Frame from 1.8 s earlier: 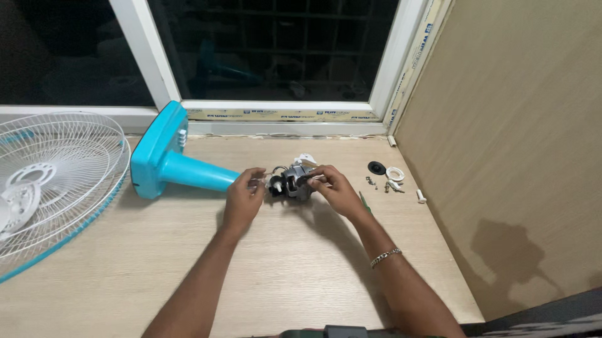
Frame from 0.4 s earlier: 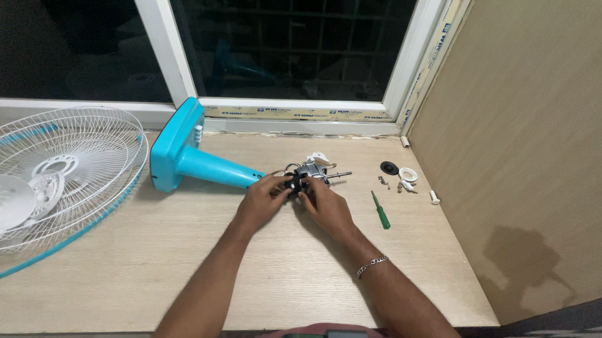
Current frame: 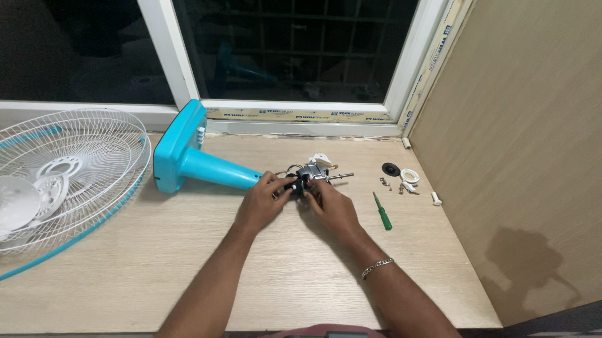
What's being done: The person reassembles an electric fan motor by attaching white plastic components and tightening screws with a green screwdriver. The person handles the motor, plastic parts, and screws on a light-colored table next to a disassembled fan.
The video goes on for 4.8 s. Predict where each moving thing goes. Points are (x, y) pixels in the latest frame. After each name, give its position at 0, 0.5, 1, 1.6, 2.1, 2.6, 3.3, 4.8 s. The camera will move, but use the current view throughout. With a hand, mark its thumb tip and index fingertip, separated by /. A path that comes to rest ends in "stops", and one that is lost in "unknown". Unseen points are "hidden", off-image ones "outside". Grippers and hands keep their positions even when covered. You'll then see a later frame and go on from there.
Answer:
left hand: (291, 192)/(294, 179) (293, 191)/(294, 177) (293, 189)/(295, 173) (292, 189)/(296, 173) (290, 189)/(297, 176) (299, 195)/(300, 176) (324, 188)/(322, 173) (368, 197)/(364, 184)
right hand: (306, 194)/(310, 186) (303, 202)/(301, 187) (297, 208)/(297, 185) (297, 204)/(300, 181) (303, 201)/(310, 182) (312, 199)/(311, 188) (400, 187)/(403, 183) (394, 187)/(392, 185)

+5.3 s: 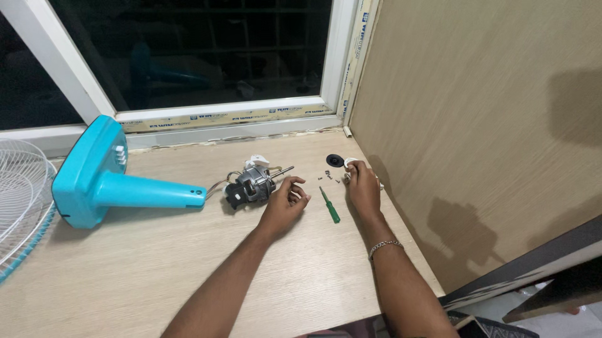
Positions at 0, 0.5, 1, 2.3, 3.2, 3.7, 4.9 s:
small metal screw: hidden hidden (330, 170) (274, 199) hidden hidden hidden
left hand: (309, 198)/(305, 185) (308, 203)/(305, 190) (262, 205)/(254, 193) (230, 202)/(232, 187) (226, 203)/(231, 185) (228, 203)/(234, 184) (232, 204)/(234, 183)
right hand: (352, 165)/(351, 167) (345, 167)/(341, 159) (331, 174)/(330, 165) (283, 208)/(276, 200) (234, 213)/(234, 209) (234, 212)/(234, 203) (236, 216)/(235, 197)

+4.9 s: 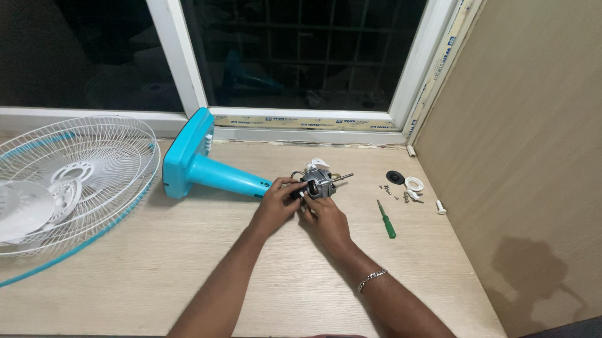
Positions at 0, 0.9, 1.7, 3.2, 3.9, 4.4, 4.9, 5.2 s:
right hand: (303, 213)/(304, 195) (306, 209)/(305, 207) stops

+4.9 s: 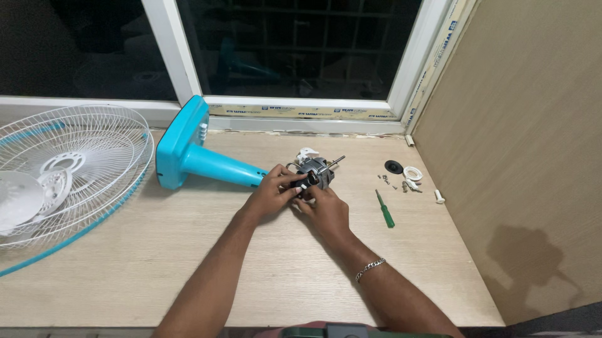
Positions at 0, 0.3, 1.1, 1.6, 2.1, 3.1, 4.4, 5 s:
left hand: (300, 191)/(307, 176) (300, 192)/(308, 176) (295, 189)/(305, 174) (290, 184)/(298, 170) (291, 197)/(298, 168) (297, 201)/(307, 177) (297, 200)/(303, 173) (293, 198)/(300, 172)
right hand: (294, 206)/(304, 200) (296, 205)/(302, 197) (302, 199)/(303, 198) (362, 185)/(373, 192) (328, 196)/(332, 194) (297, 198)/(301, 197) (304, 206)/(307, 199) (303, 204)/(305, 200)

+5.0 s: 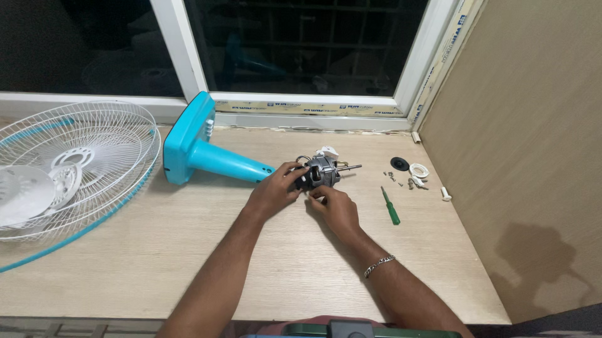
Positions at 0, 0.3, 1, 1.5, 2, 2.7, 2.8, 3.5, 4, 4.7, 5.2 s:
right hand: (309, 200)/(311, 196) (307, 198)/(309, 187) (304, 201)/(309, 177) (308, 196)/(309, 188) (310, 196)/(309, 189) (309, 196)/(308, 189) (310, 196)/(309, 190) (310, 196)/(309, 190) (308, 196)/(308, 190) (308, 199)/(308, 193) (311, 195)/(313, 189)

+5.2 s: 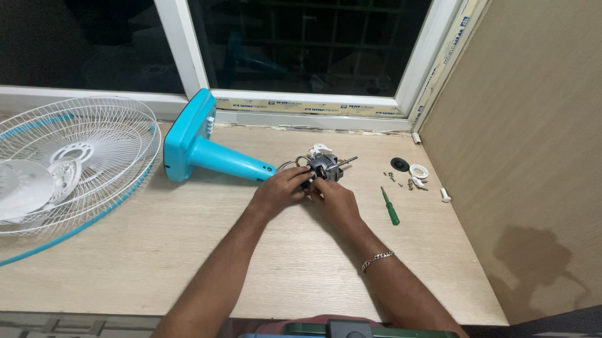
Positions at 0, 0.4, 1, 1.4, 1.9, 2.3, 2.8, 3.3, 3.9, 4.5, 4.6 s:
green screwdriver: (390, 207) (390, 207) (390, 206) (380, 173) (323, 191) (312, 206) (315, 203) (315, 204) (313, 206) (315, 204) (313, 201)
right hand: (312, 193)/(314, 187) (310, 191)/(315, 184) (371, 207)/(389, 201) (381, 177)/(382, 174) (319, 194)/(319, 186) (309, 209)/(315, 209) (310, 206)/(317, 206) (309, 204)/(319, 206) (311, 209)/(311, 204) (309, 204)/(318, 204) (310, 205)/(318, 204)

